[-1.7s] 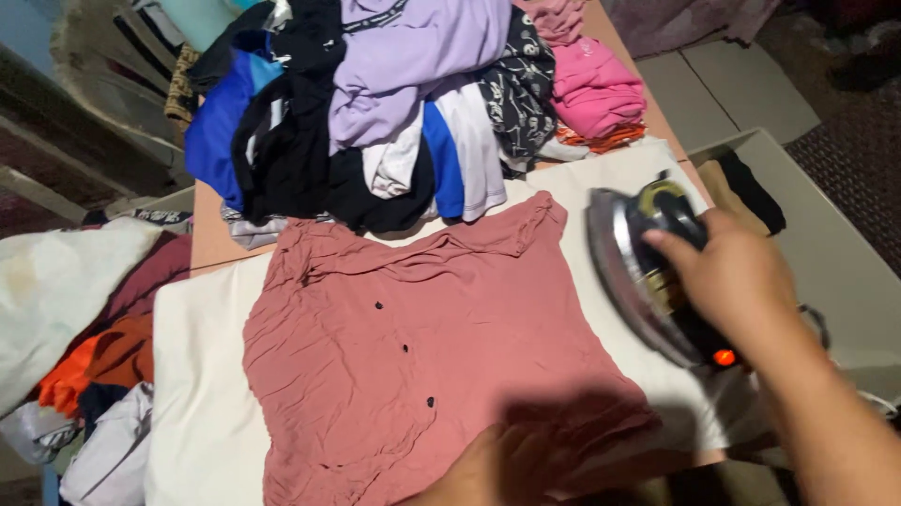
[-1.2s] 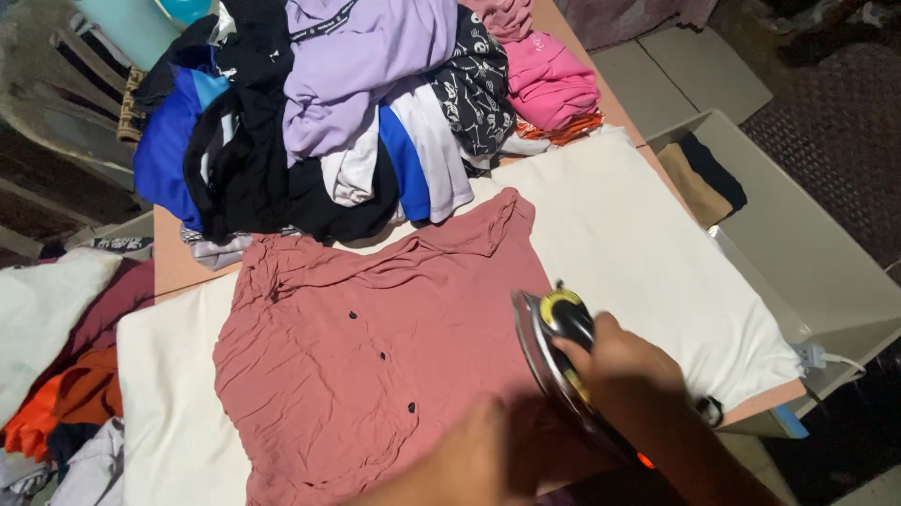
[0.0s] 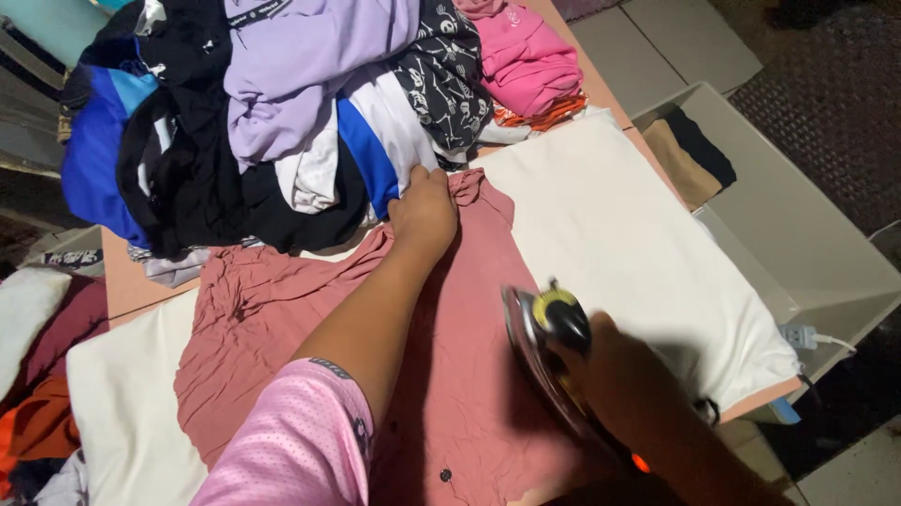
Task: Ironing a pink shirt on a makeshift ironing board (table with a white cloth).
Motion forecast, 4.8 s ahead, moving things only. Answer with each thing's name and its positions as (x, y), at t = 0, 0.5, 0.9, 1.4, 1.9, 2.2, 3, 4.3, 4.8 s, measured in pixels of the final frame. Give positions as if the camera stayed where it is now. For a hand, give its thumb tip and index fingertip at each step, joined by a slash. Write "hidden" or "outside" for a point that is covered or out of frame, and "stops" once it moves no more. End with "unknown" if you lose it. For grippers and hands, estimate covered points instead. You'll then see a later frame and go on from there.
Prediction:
black clothes iron: (570, 368) (530, 279) (557, 363) (559, 367) (431, 322) (419, 319) (427, 373) (359, 363) (461, 393)
dusty pink buttoned shirt: (408, 377) (400, 374) (403, 377) (400, 372) (394, 368) (386, 368) (376, 390) (384, 397) (371, 390)
left hand: (448, 194)/(441, 187) (446, 194)/(443, 186) (447, 198)/(445, 186) (360, 292)/(334, 258) (313, 272)/(287, 248) (368, 358)/(323, 352) (332, 392)/(327, 395) (285, 316)/(277, 317) (395, 467)/(388, 458)
right hand: (551, 340)/(590, 341) (508, 249)/(549, 250) (537, 342)/(573, 331) (531, 359)/(564, 337) (402, 320)/(426, 292) (380, 314)/(410, 288) (395, 378)/(415, 344) (312, 357)/(348, 326) (429, 398)/(454, 361)

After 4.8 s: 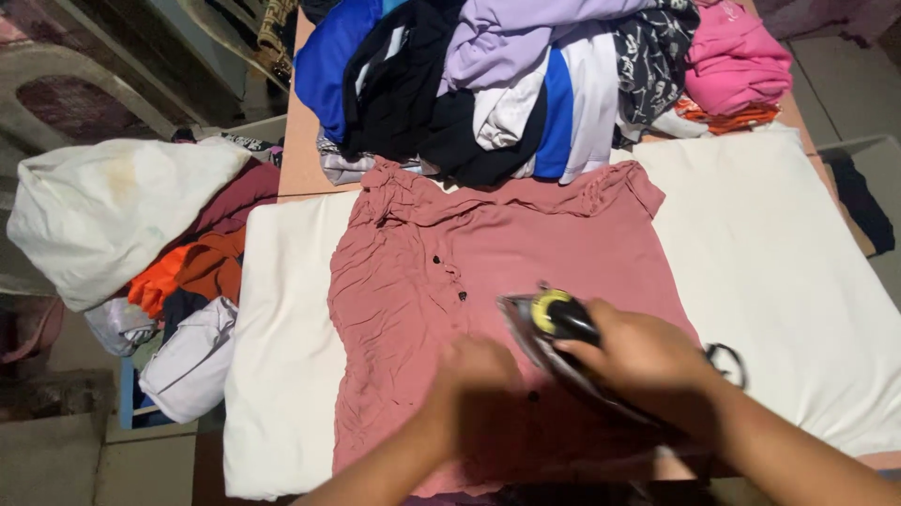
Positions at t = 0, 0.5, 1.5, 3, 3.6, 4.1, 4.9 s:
black clothes iron: (584, 351) (675, 359) (667, 348) (561, 355) (540, 353) (662, 328) (540, 293)
dusty pink buttoned shirt: (493, 323) (510, 338) (534, 336) (506, 328) (495, 335) (508, 334) (496, 331)
left hand: (500, 398)/(494, 387) (532, 504)/(544, 476) outside/(537, 496) (475, 368)/(466, 361) (469, 377)/(459, 364) (535, 377)/(491, 333) (532, 389)/(465, 341)
right hand: (562, 342)/(587, 319) (677, 384)/(672, 331) (672, 393)/(652, 337) (550, 373)/(573, 336) (524, 370)/(551, 335) (645, 329)/(677, 302) (517, 291)/(552, 270)

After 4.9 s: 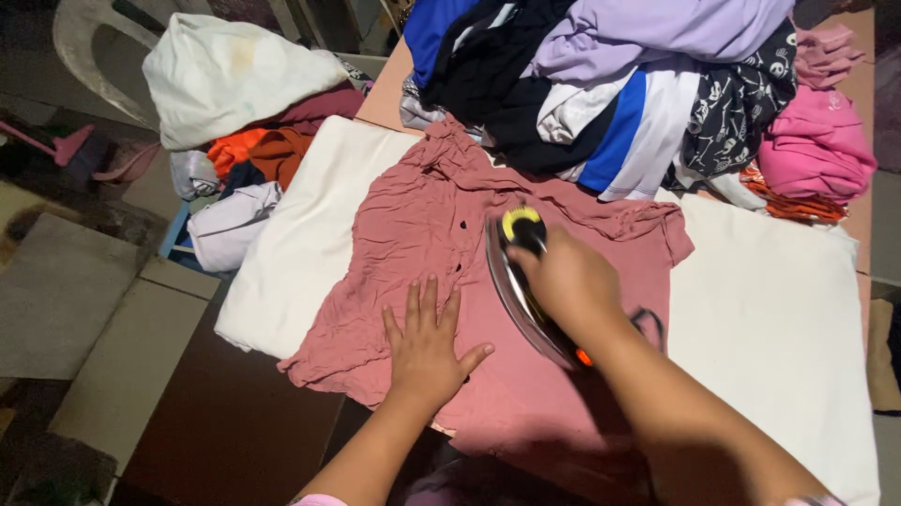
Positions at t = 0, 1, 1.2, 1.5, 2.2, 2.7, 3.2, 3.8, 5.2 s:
black clothes iron: (538, 281) (762, 351) (770, 321) (751, 291) stops
dusty pink buttoned shirt: (481, 288) (495, 292) (495, 292) (495, 292) (509, 291) (529, 314) (463, 269) (103, 354) (329, 345)
left hand: (491, 352)/(452, 288) (554, 330)/(545, 269) (553, 330)/(545, 270) (543, 302)/(547, 278) (649, 327)/(669, 329) (527, 199)/(544, 180) (206, 144)/(192, 113) outside (120, 195)/(223, 183)
right hand: (512, 256)/(552, 254) (745, 304)/(797, 333) (762, 275)/(816, 303) (711, 307)/(741, 302) (649, 458)/(657, 460) (764, 370)/(741, 345) (750, 227)/(740, 181) (449, 142)/(461, 104) outside/(890, 249)

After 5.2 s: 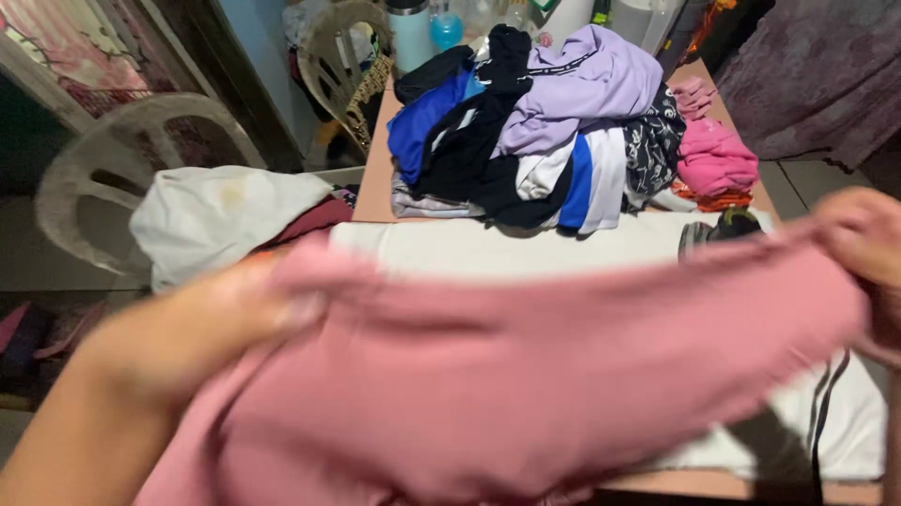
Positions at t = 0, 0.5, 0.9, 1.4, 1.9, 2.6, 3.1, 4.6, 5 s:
dusty pink buttoned shirt: (493, 394) (521, 344) (516, 345) (488, 356) (484, 374) (498, 373) (495, 383) (526, 355) (545, 351)
left hand: (319, 315)/(369, 289) (430, 228)/(422, 225) (448, 253)/(441, 223) (434, 381)/(390, 354) (386, 403)/(368, 383) (354, 413)/(359, 391) (330, 409)/(339, 378) (644, 387)/(643, 362) (591, 262)/(585, 247)
right hand: (832, 214)/(820, 209) (625, 235)/(632, 234) (625, 291)/(629, 273) (581, 435)/(571, 414) (620, 469)/(612, 461) (751, 454)/(749, 471) (727, 500)/(737, 488) (661, 363)/(668, 366) (639, 339)/(654, 330)

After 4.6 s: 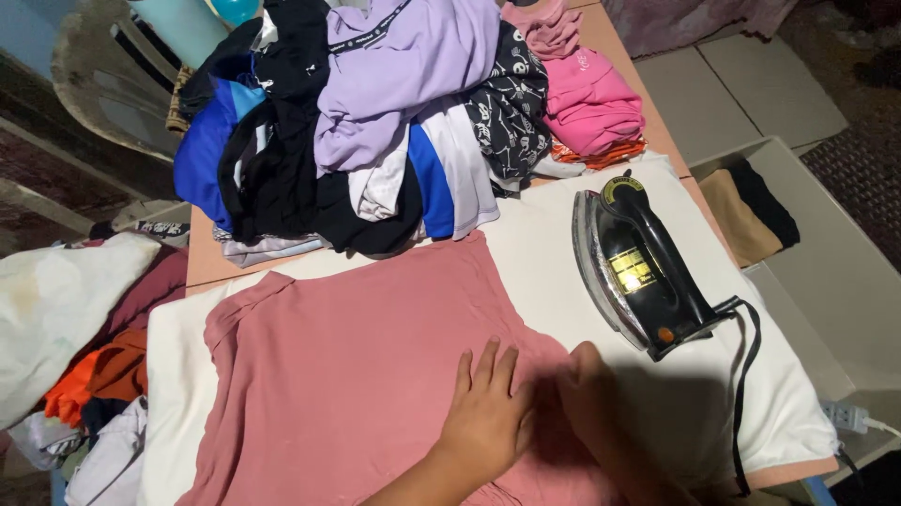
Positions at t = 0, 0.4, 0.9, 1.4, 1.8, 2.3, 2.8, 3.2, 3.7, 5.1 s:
black clothes iron: (636, 264) (636, 264) (636, 264) (636, 264) (633, 263) (546, 381) (483, 274) (514, 330) (500, 269) (554, 353)
dusty pink buttoned shirt: (401, 401) (414, 401) (421, 406) (427, 401) (421, 395) (418, 401) (404, 395) stops
left hand: (526, 415)/(524, 384) (456, 270)/(448, 252) (474, 243)/(461, 229) (494, 227)/(490, 222) (491, 235)/(483, 220) (496, 234)/(486, 225) (448, 204)/(454, 199) (452, 289)/(437, 249) (453, 287)/(436, 243) (276, 398)/(213, 376)
right hand: (558, 357)/(568, 356) (524, 346)/(539, 331) (527, 345)/(539, 343) (545, 326)/(560, 300) (617, 227)/(652, 223) (541, 342)/(577, 351) (465, 243)/(498, 245) (493, 299)/(529, 299) (481, 236)/(518, 238) (548, 382)/(544, 332)

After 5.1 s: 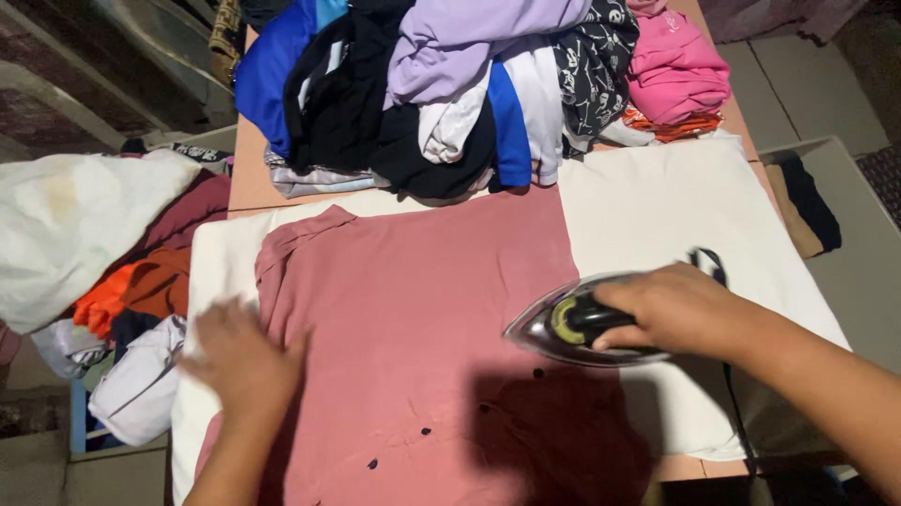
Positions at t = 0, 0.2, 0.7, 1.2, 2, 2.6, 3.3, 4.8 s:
black clothes iron: (598, 320) (562, 326) (577, 319) (593, 308) (615, 263) (647, 282) (767, 351) (777, 375)
dusty pink buttoned shirt: (429, 358) (423, 359) (420, 368) (424, 377) (424, 377) (428, 375) (448, 356) (437, 351)
left hand: (311, 333)/(250, 303) (277, 364)/(222, 368) (241, 363)/(228, 368) (315, 360)/(302, 348) (454, 331)/(427, 287) (505, 292)/(506, 261) (583, 280)/(590, 276) (621, 406)/(617, 361)
right hand: (598, 345)/(595, 298) (565, 368)/(562, 317) (589, 369)/(580, 312) (600, 357)/(591, 305) (581, 256)/(625, 237) (616, 276)/(666, 263) (760, 300)/(793, 317) (777, 328)/(809, 348)

